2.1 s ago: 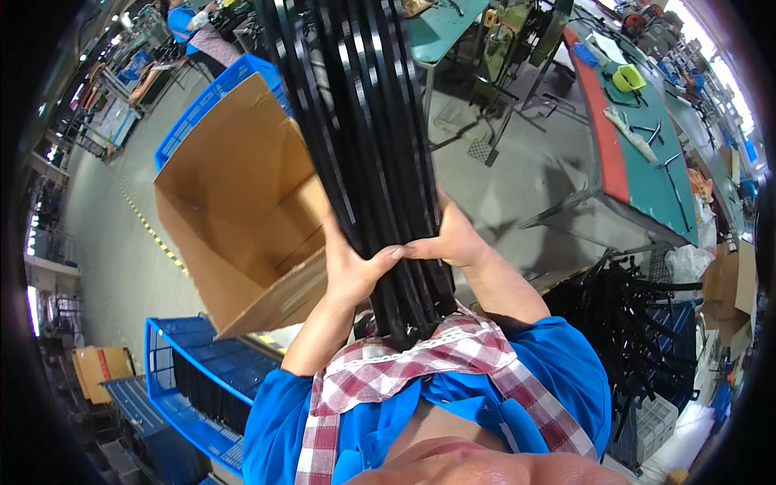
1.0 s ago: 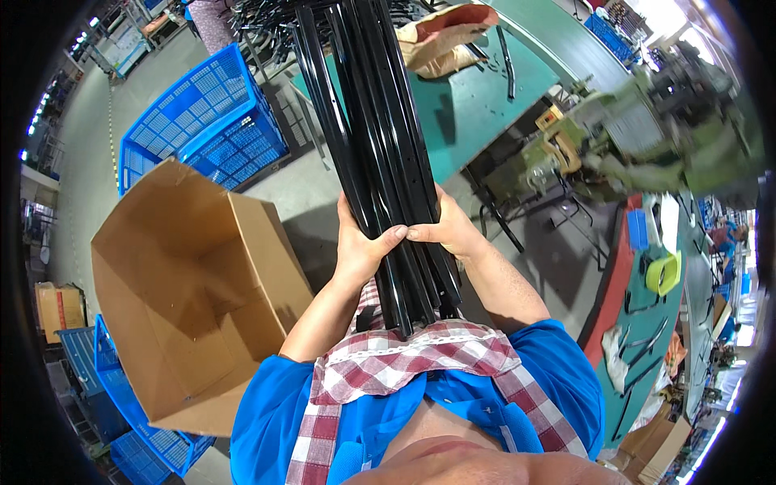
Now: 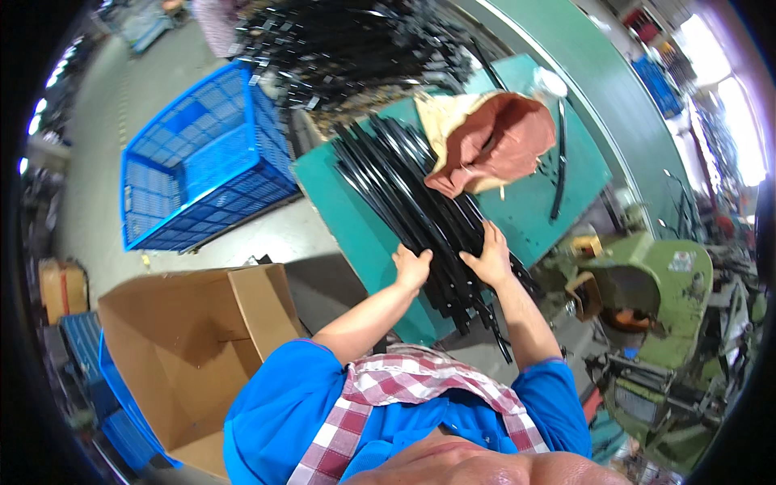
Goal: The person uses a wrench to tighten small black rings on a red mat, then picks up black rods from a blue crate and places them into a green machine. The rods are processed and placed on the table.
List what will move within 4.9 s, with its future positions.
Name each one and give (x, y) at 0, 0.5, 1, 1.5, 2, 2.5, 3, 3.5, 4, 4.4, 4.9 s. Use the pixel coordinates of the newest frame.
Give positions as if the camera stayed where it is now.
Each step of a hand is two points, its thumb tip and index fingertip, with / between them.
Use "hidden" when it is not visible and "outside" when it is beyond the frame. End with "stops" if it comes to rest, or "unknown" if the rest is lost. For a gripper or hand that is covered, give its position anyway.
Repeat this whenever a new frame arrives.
left hand: (427, 252)/(407, 244) (418, 261)/(394, 255) (393, 276)/(392, 269) (321, 347)/(323, 350) (334, 348)/(332, 348) (331, 363)/(327, 362) (334, 358)/(331, 357) (370, 425)/(368, 425) (391, 453)/(392, 452) (354, 484)/(355, 483) outside
right hand: (464, 254)/(486, 219) (458, 298)/(471, 266) (454, 327)/(465, 300) (409, 329)/(403, 304) (398, 297)/(388, 281) (405, 288)/(393, 268) (417, 279)/(405, 261) (372, 357)/(346, 354) (322, 472)/(304, 481) outside outside

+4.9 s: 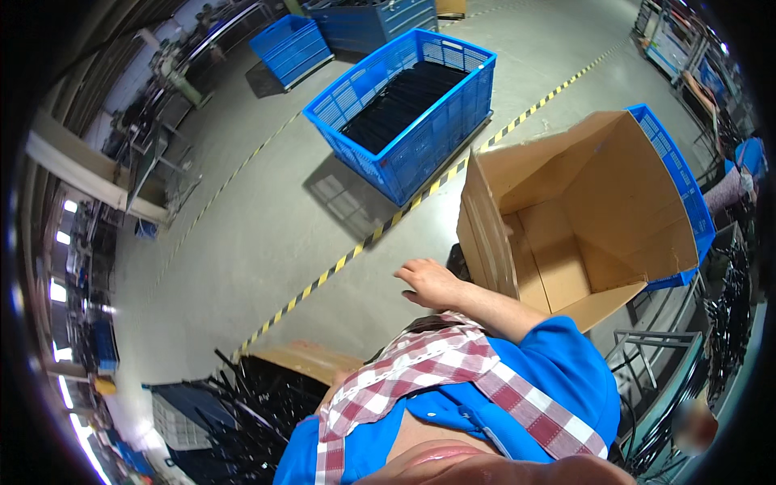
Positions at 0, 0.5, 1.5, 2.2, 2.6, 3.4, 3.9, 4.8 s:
bundle of black rods: hidden hidden hidden (385, 142) (383, 142) (377, 131) (373, 111) (409, 62)
left hand: (360, 371)/(361, 375) (343, 300)/(343, 305) (367, 152)/(364, 158) (372, 157)/(363, 172) (374, 151)/(365, 166) (377, 134)/(373, 147) (374, 112)/(376, 119) (372, 85)/(393, 75)
right hand: (409, 296)/(400, 277) (369, 185)/(365, 173) (410, 110)/(416, 105) (400, 124)/(413, 117) (393, 129)/(409, 121) (376, 128)/(382, 133) (376, 110)/(378, 118) (369, 92)/(404, 89)

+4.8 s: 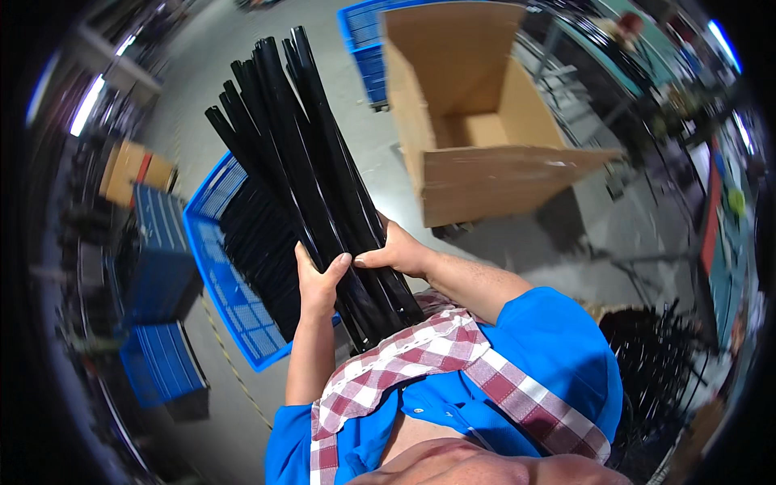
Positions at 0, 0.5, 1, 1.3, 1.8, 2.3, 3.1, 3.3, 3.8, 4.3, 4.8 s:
bundle of black rods: (318, 194) (629, 166) (697, 150) (695, 134) (651, 79) (620, 53) (608, 54) stops
left hand: (347, 254)/(318, 228) (637, 221)/(609, 178) (694, 174)/(676, 147) (692, 147)/(676, 127) (666, 91)/(648, 82) (630, 53)/(619, 55) (620, 62)/(603, 62) (624, 62)/(607, 62) (610, 65)/(604, 70) (604, 67)/(602, 72) (607, 55)/(601, 58)
right hand: (357, 260)/(351, 215) (631, 228)/(632, 201) (689, 183)/(687, 175) (690, 154)/(687, 150) (668, 99)/(663, 92) (637, 59)/(633, 58) (634, 66)/(637, 58) (639, 66)/(642, 56) stops

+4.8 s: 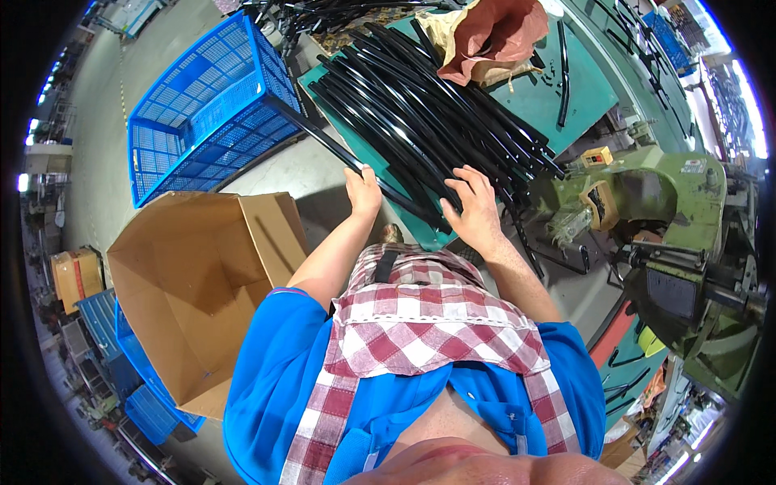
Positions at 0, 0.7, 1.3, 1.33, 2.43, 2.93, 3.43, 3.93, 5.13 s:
curved black rod: (358, 166) (489, 243) (522, 322) (527, 324) (550, 259) (579, 223) (562, 221) (554, 216) (544, 190)
left hand: (369, 164)/(361, 167) (487, 266)/(485, 260) (526, 328)/(520, 319) (529, 330)/(524, 321) (560, 277)/(566, 264) (585, 248)/(590, 238) (590, 256)/(587, 244) (566, 236)/(563, 228) (561, 224)/(555, 212)
right hand: (446, 204)/(451, 182) (508, 286)/(520, 280) (555, 339)/(572, 332) (559, 341)/(575, 333) (578, 320)/(586, 313) (600, 305)/(612, 297) (598, 295)/(601, 285) (577, 277)/(593, 267) (557, 248)/(557, 238)

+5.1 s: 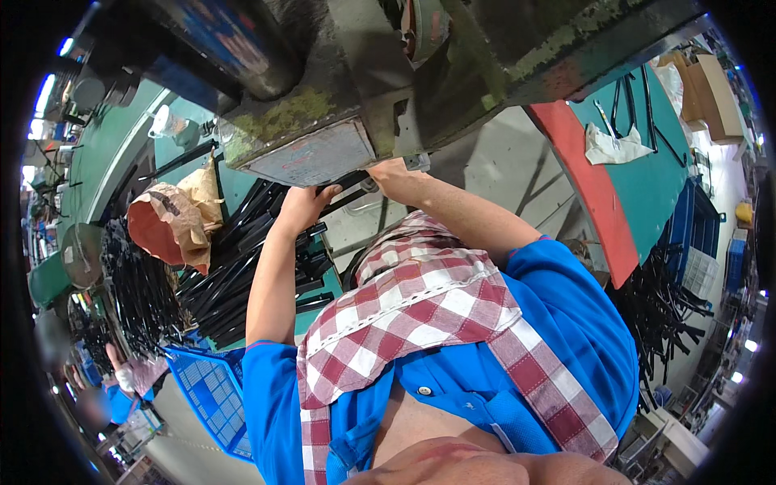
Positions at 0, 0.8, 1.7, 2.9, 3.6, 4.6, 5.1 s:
curved black rod: (303, 200) (315, 200) (348, 237) (374, 220) (348, 225) (325, 198) (318, 215)
left hand: (338, 187)/(329, 186) (348, 184)/(338, 185) (354, 98)/(357, 101) (351, 111)/(347, 109) (359, 163)/(365, 159) (378, 136)/(376, 148) (360, 143)/(360, 147)
right hand: (378, 179)/(369, 174) (381, 175)/(387, 166) (455, 189)/(439, 172) (460, 171)/(455, 155) (420, 170)/(398, 149) (378, 151)/(376, 121) (368, 152)/(355, 127)

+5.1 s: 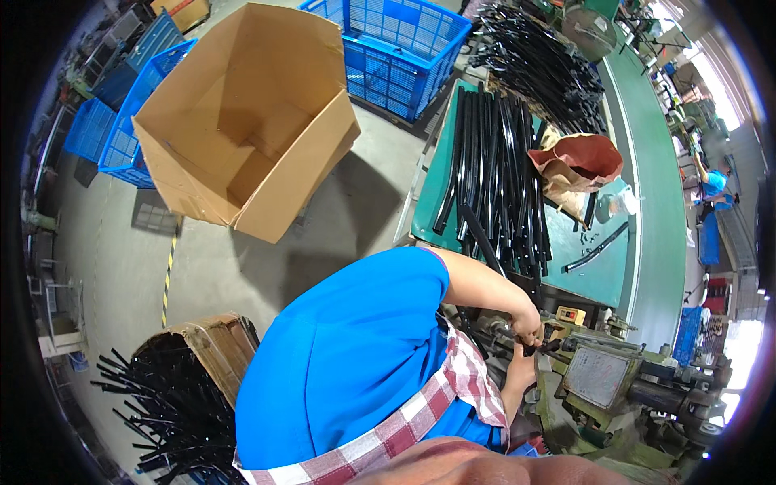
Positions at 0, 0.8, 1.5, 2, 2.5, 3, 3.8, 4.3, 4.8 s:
curved black rod: (503, 281) (506, 289) (500, 296) (507, 300) (503, 302) (510, 304) (469, 370) (413, 463) outside
left hand: (528, 350)/(520, 344) (522, 352)/(521, 346) (510, 352)/(507, 340) (507, 362)/(507, 345) (502, 358)/(506, 344) (499, 355)/(499, 335) (459, 368)/(454, 361) (398, 434)/(404, 425) (300, 457)/(304, 467)
right hand: (516, 348)/(535, 351) (517, 347)/(529, 357) (501, 345)/(517, 342) (497, 356)/(506, 361) (491, 362)/(499, 367) (500, 368)/(505, 372) (477, 413)/(487, 410) outside outside

